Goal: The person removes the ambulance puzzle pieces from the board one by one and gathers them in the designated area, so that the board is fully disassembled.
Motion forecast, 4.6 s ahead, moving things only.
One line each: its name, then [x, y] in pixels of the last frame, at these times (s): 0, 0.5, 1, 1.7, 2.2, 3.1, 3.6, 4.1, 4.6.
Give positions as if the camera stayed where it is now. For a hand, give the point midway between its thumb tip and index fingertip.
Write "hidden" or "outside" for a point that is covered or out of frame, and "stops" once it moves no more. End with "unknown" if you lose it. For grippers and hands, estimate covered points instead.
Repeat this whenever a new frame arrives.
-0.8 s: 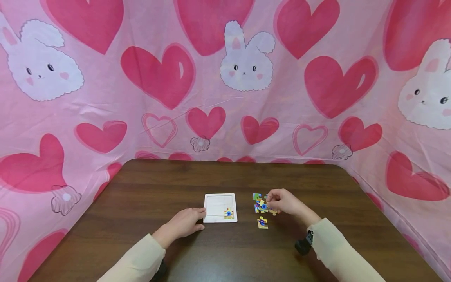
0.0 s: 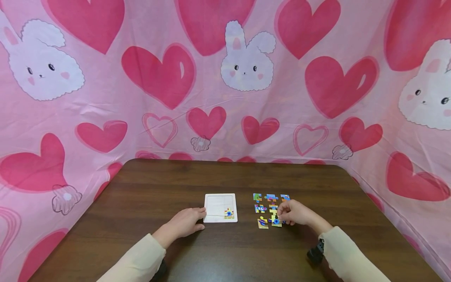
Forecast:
right hand: [280, 220] [280, 223] [279, 223] [266, 207] [248, 203] [227, 217] [227, 218] [227, 216] [229, 212]

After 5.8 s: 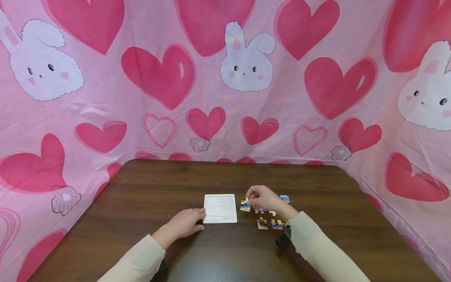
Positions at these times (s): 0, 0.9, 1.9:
yellow corner puzzle piece with blue wheel: [245, 206] [282, 214] [293, 223]
right hand: [247, 204] [284, 211] [294, 221]

